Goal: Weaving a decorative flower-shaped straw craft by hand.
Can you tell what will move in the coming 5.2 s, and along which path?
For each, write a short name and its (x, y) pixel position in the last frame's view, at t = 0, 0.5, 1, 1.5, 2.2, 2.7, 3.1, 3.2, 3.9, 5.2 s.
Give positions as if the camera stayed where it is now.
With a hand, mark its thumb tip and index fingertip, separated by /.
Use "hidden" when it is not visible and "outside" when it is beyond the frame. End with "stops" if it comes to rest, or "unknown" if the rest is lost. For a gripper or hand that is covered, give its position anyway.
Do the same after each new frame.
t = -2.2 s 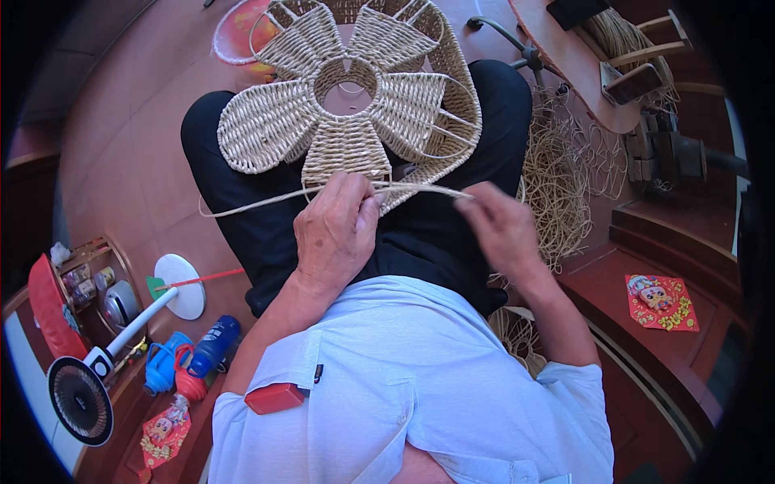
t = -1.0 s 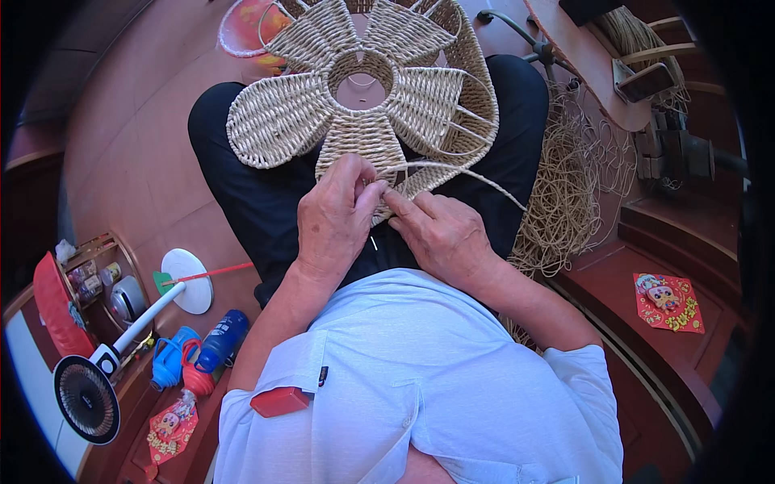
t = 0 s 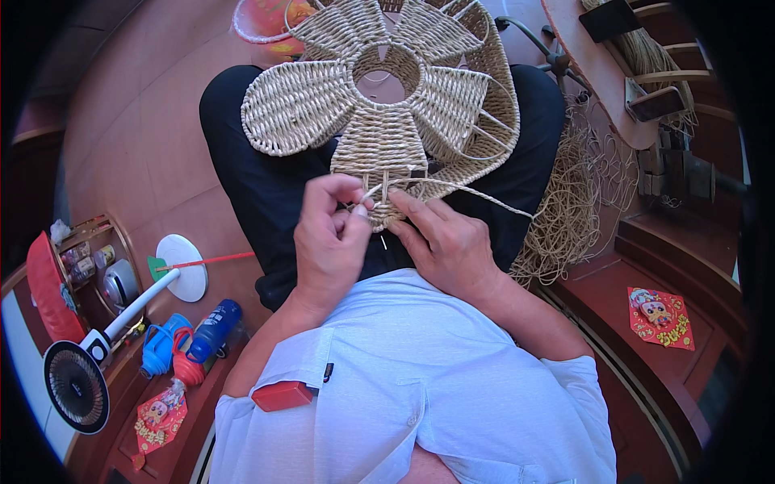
long straw weaving cord: (426, 181) (327, 184) (325, 174) (290, 202) (256, 228) (220, 202) (241, 172) (215, 170) (279, 186) (258, 172)
left hand: (361, 205)/(356, 177) (278, 139)/(279, 125) (346, 185)/(335, 173) (234, 204)/(250, 193) (343, 208)/(338, 187) (105, 204)/(101, 198) (204, 177)/(206, 180) (132, 189)/(134, 190) (341, 185)/(328, 158) (300, 207)/(293, 202)
right hand: (398, 228)/(396, 197) (372, 228)/(361, 201) (375, 226)/(366, 203) (362, 215)/(355, 206) (370, 208)/(364, 203) (354, 208)/(357, 203) (353, 205)/(362, 200) (355, 201)/(365, 197) (359, 215)/(365, 205) (352, 191)/(360, 185)

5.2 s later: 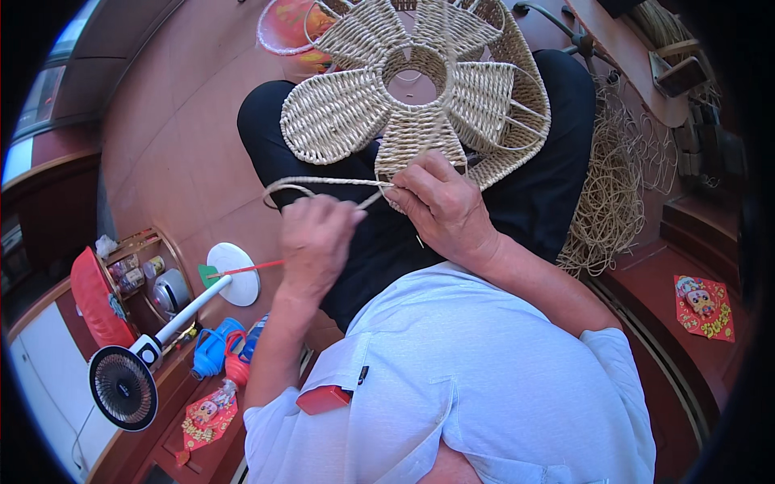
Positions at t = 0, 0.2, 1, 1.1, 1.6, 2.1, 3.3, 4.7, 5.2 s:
long straw weaving cord: (303, 180) (256, 193) (276, 179) (283, 176) (320, 167) (344, 176) (489, 158) (452, 114) (571, 160)
left hand: (347, 211)/(339, 207) (152, 231)/(149, 241) (234, 208)/(236, 202) (296, 215)/(294, 194) (395, 204)/(397, 193) (415, 219)/(420, 202) (437, 200)/(435, 194) (459, 211)/(451, 194) (479, 200)/(472, 194)
right hand: (395, 193)/(402, 187) (399, 188)/(407, 180) (403, 185)/(410, 177) (402, 184)/(409, 177) (403, 177)/(409, 168) (429, 199)/(421, 181) (553, 154)/(557, 151) (490, 207)/(489, 161) (673, 175)/(676, 161)

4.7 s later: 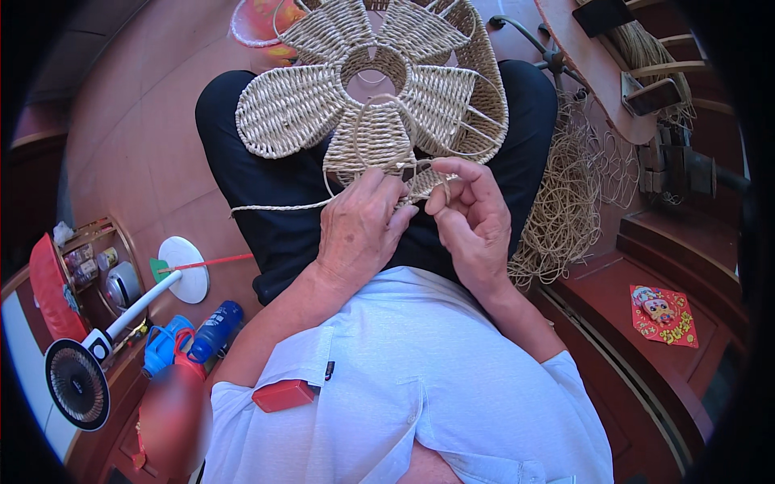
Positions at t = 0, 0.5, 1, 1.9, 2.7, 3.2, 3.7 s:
long straw weaving cord: (406, 115) (526, 169) (538, 225) (532, 169) (497, 161) (486, 177) (510, 190)
left hand: (406, 212)/(399, 195) (427, 202)/(421, 195) (414, 197)/(410, 192) (394, 181)/(384, 182) (399, 198)/(396, 190) (408, 202)/(404, 187) (427, 193)/(418, 190)
right hand: (438, 209)/(439, 163) (632, 187)/(636, 174) (682, 277)/(678, 288) (689, 289)/(687, 293) (430, 186)/(427, 147) (428, 192)/(437, 150) (614, 231)/(614, 223)

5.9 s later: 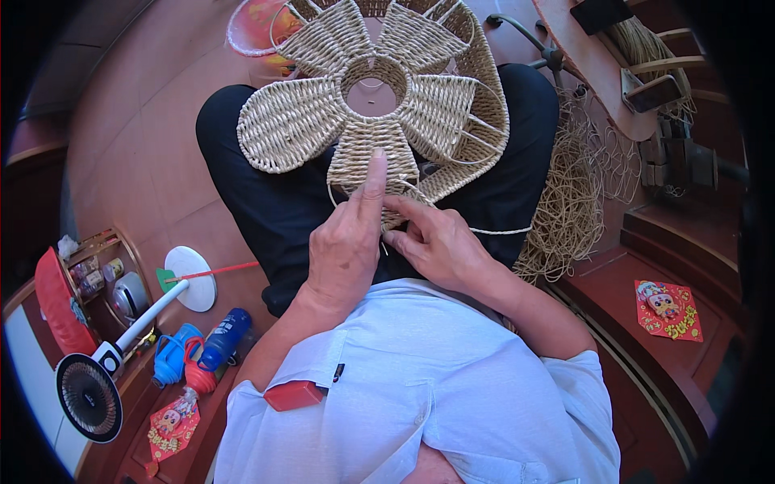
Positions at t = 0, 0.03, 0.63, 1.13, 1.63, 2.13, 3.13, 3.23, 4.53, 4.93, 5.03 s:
long straw weaving cord: (475, 230) (475, 230) (465, 225) (311, 171) (329, 166) (323, 197) (316, 204) (271, 191) (265, 199) (202, 221) (188, 254)
left hand: (370, 215)/(380, 153) (371, 216)/(378, 150) (373, 211)/(370, 154) (263, 174)/(269, 159) (312, 190)/(305, 189) (306, 211)/(301, 202) (282, 208)/(282, 203) (201, 205)/(200, 202) (304, 204)/(298, 196) (81, 256)/(85, 257) (63, 298)/(69, 297)
right hand: (394, 237)/(388, 200) (395, 237)/(388, 198) (400, 242)/(392, 204) (375, 233)/(358, 202) (367, 234)/(348, 205) (356, 233)/(347, 211) (343, 214)/(355, 213) (345, 211)/(355, 208) (343, 220)/(348, 210) (334, 211)/(340, 205) (332, 210)/(340, 203)

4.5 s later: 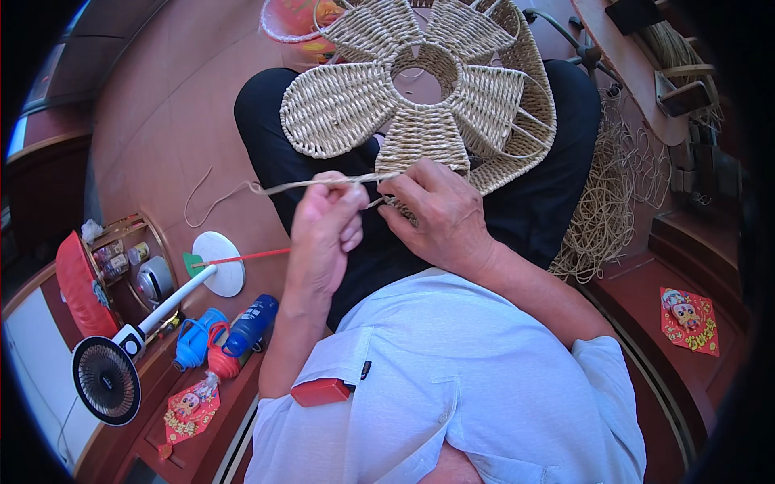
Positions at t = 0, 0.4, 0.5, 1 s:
long straw weaving cord: (309, 183) (234, 205) (217, 238) (368, 202)
left hand: (350, 190)/(343, 182) (105, 237)/(109, 238) (83, 279)/(90, 278) (363, 227)/(359, 202)
right hand: (389, 209)/(395, 198) (381, 199)/(388, 193) (380, 197)/(388, 191) (397, 181)/(403, 172)

